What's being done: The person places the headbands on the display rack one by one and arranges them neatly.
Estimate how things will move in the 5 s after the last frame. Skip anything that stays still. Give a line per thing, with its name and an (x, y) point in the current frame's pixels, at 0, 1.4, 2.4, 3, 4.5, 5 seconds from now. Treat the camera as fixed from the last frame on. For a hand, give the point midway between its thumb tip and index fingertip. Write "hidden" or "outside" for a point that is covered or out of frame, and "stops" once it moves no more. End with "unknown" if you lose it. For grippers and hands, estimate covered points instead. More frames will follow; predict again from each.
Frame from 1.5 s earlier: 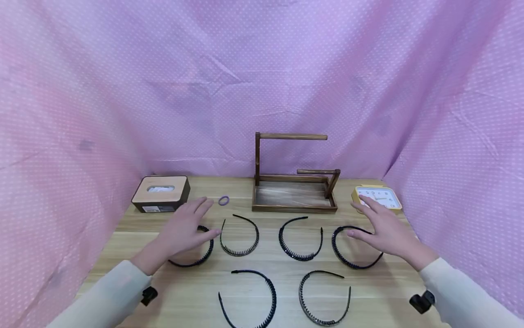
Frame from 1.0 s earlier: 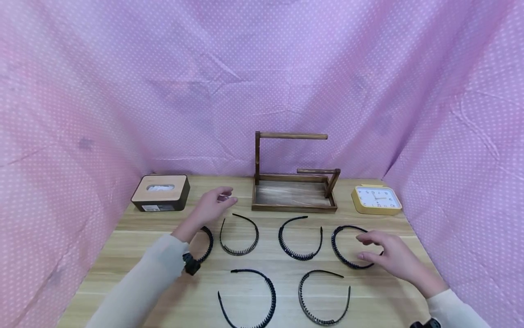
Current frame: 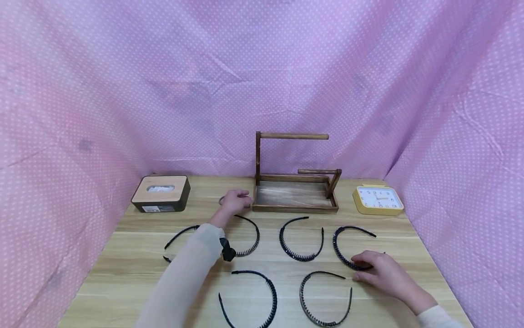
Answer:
black toothed headband: (356, 248) (357, 250) (359, 237) (370, 203) (326, 139) (301, 139)
right hand: (352, 271) (352, 273) (360, 254) (380, 222) (328, 149) (302, 149)

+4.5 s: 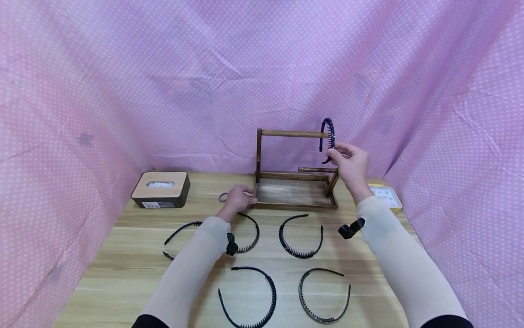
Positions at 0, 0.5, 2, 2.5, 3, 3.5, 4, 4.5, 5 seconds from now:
black toothed headband: (327, 138) (303, 137) (270, 145) stops
right hand: (330, 148) (304, 147) (267, 152) (270, 151) (290, 175) (299, 232) (302, 257) stops

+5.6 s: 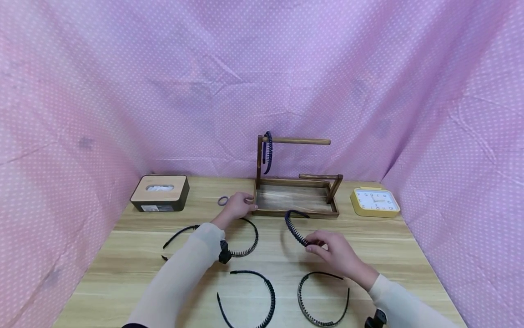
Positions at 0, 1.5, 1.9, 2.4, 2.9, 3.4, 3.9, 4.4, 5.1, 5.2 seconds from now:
black toothed headband: (299, 228) (337, 148) (315, 149) (288, 152) (280, 151) stops
right hand: (304, 248) (341, 153) (317, 153) (288, 156) (279, 154) (277, 154) (277, 152) (290, 167) (323, 265) (322, 277)

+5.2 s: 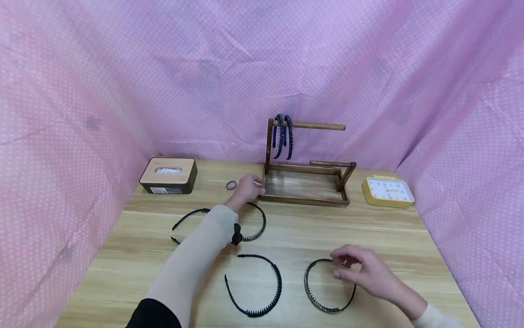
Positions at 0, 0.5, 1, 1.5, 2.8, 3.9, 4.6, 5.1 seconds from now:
grey-brown toothed headband: (330, 285) (330, 285) (330, 285) (329, 285) (332, 241) (364, 148) (341, 132) (311, 133)
right hand: (331, 268) (322, 300) (321, 311) (319, 313) (338, 259) (374, 158) (344, 135) (311, 134)

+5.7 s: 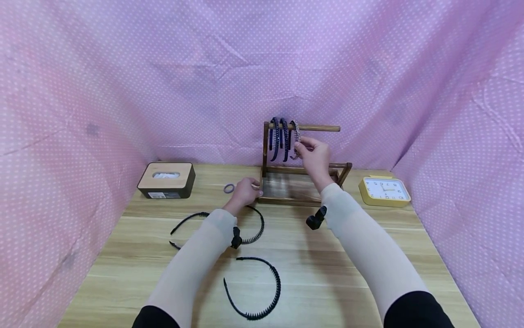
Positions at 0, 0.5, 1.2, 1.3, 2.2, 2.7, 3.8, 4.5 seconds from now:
left hand: (259, 190) (259, 189) (259, 190) (259, 190) (259, 190) (259, 190) (205, 234) (208, 247)
right hand: (295, 140) (294, 141) (322, 150) (331, 154) (347, 195) stops

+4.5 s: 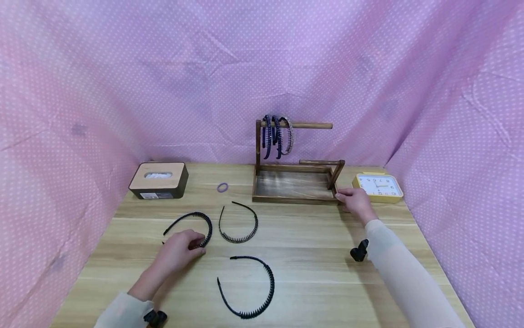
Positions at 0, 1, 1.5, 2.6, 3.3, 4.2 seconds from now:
black toothed headband: (189, 231) (187, 222) (209, 210) (290, 178) (313, 170) (335, 174)
left hand: (201, 247) (188, 233) (199, 220) (288, 186) (315, 174) (338, 179)

